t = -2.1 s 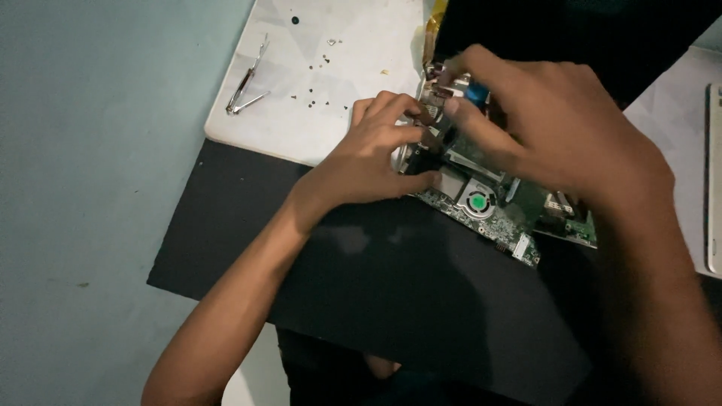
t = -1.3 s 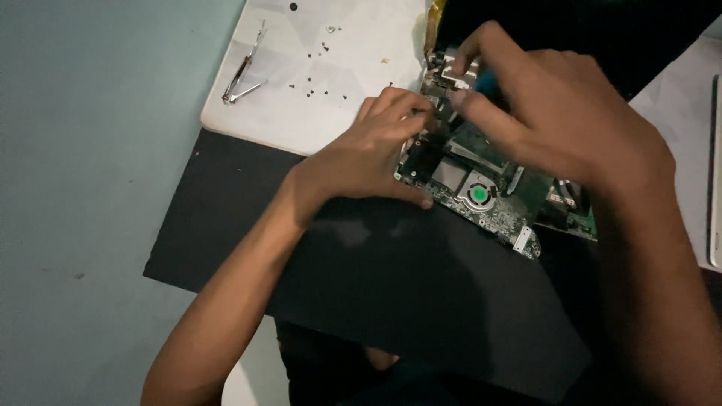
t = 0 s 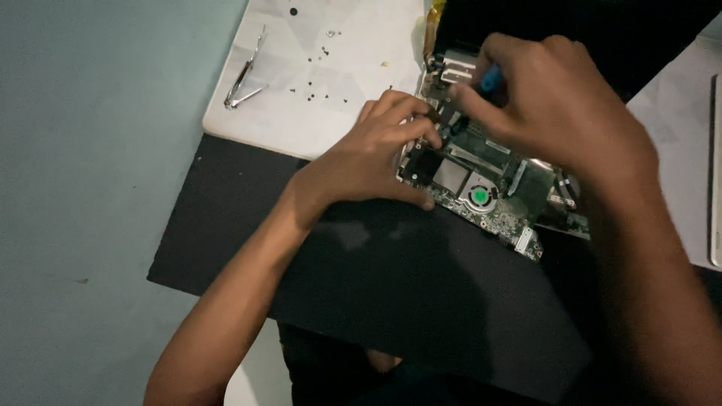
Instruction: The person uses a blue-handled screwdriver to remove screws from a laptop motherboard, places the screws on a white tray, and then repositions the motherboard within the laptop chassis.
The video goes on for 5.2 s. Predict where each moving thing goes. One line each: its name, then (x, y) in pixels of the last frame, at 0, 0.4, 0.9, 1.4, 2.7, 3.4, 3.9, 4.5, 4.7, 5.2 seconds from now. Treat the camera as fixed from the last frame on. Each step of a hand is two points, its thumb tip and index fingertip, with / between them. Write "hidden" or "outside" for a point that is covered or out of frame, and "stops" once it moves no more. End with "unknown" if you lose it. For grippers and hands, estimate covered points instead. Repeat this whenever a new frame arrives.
blue-handled screwdriver: (481, 92) (480, 96) (470, 98) (468, 99) (658, 188) (664, 201) stops
green laptop motherboard: (483, 173) (488, 172) (484, 173) (483, 175) (509, 170) (551, 139) (482, 135) (479, 143) stops
left hand: (431, 208)/(435, 154) (431, 209)/(436, 154) (431, 207)/(431, 154) (431, 209)/(432, 154) (456, 193)/(466, 152) (560, 72)/(502, 88) (464, 63)/(437, 64) (464, 73)/(449, 66) (458, 75)/(435, 56) (446, 72)/(444, 88)
right hand: (455, 95)/(480, 89) (452, 89)/(467, 82) (450, 99)/(463, 87) (450, 105)/(460, 88) (648, 190)/(645, 166) (583, 232)/(611, 173) (581, 230)/(607, 171) (544, 234)/(564, 185) (550, 233)/(563, 192) (547, 242)/(545, 219)

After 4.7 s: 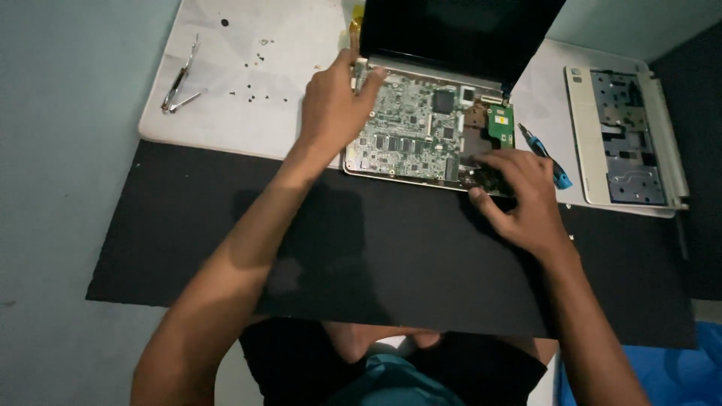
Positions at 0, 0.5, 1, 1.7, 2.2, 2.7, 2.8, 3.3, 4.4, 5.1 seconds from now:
display cable with yellow tape: (357, 24) (357, 24) (357, 24) (357, 24) (357, 24) (357, 24) (357, 24) (357, 24) (357, 29) (392, 112)
left hand: (384, 69)/(362, 57) (373, 69)/(373, 84) (375, 85)/(362, 71) (372, 147)/(358, 89) (385, 143)/(373, 84) (404, 145)/(386, 86) (417, 152)/(401, 89) (371, 96)/(367, 63) (359, 64)/(350, 60) (373, 105)/(378, 98)
right hand: (475, 193)/(479, 160) (474, 201)/(470, 183) (485, 207)/(473, 185) (440, 187)/(444, 138) (429, 178)/(424, 126) (438, 168)/(439, 123) (438, 168)/(439, 126) (438, 170)/(439, 124) (439, 171)/(432, 122) (438, 173)/(432, 123)

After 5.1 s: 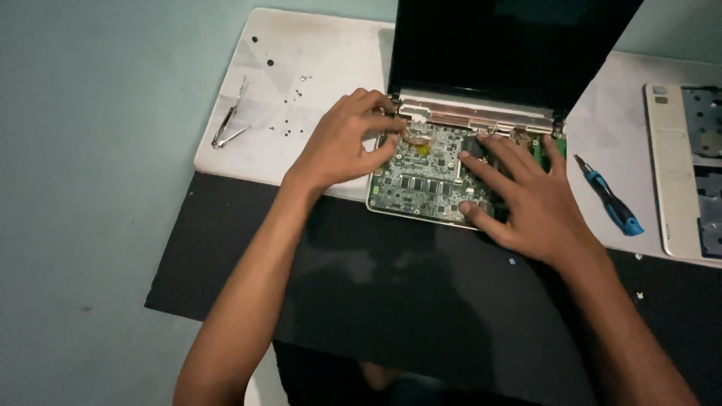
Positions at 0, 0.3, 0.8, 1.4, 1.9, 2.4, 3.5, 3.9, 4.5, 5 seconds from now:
left hand: (397, 137)/(405, 128) (415, 152)/(418, 131) (414, 141)/(414, 133) (411, 140)/(417, 130) (406, 135)/(407, 124) (409, 138)/(408, 131) (406, 131)/(401, 135) (404, 126)/(402, 127) (414, 142)/(413, 130) (412, 164)/(409, 121)
right hand: (465, 208)/(461, 154) (465, 208)/(461, 153) (464, 208)/(462, 153) (465, 208)/(461, 153) (465, 208)/(461, 152) (464, 192)/(461, 152) (424, 139)/(431, 122) (428, 137)/(426, 115) stops

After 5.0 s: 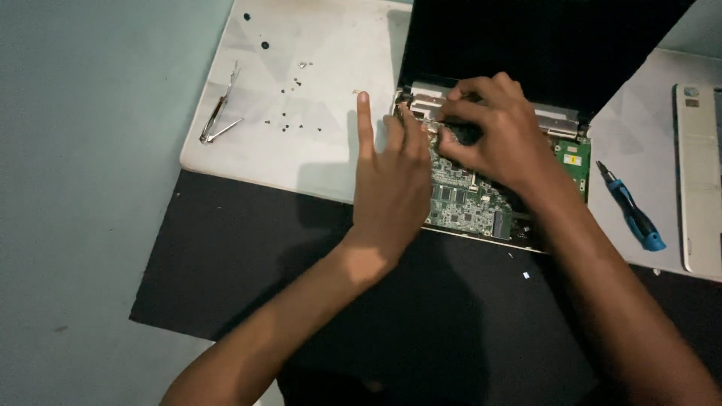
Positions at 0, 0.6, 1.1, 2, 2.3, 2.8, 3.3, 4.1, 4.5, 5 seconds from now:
display cable with yellow tape: (433, 133) (430, 136) (433, 134) (421, 135) (415, 126) (414, 121) (415, 123) (423, 133) stops
left hand: (425, 167)/(423, 119) (421, 152)/(419, 131) (413, 175)/(419, 135) (408, 131)/(419, 119) (407, 122)/(409, 101) (408, 121)/(409, 100) (407, 121)/(407, 100) (415, 125)/(413, 107) (412, 122)/(412, 109) (404, 125)/(410, 114)
right hand: (443, 134)/(441, 112) (446, 130)/(441, 113) (446, 130)/(441, 115) (426, 125)/(436, 115) (426, 126)/(437, 104) (420, 130)/(427, 104) (430, 118)/(434, 106) (434, 139)/(434, 111) (433, 128)/(436, 106) (434, 128)/(434, 106)

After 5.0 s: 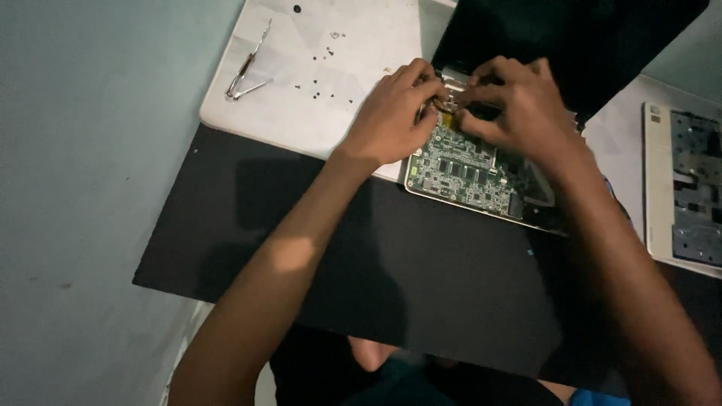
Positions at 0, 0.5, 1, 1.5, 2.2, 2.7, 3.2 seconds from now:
blue-handled screwdriver: (614, 194) hidden hidden hidden (622, 180) (622, 180) (629, 180)
left hand: (435, 110)/(441, 100) (435, 109)/(439, 103) (446, 125)/(456, 119) (462, 146)/(456, 115) (447, 123)/(458, 117) (438, 111)/(453, 108) (434, 136)/(455, 122)
right hand: (459, 117)/(459, 97) (455, 118)/(458, 108) (502, 133)/(494, 100) (593, 171)/(603, 146) (586, 177)/(603, 157) stops

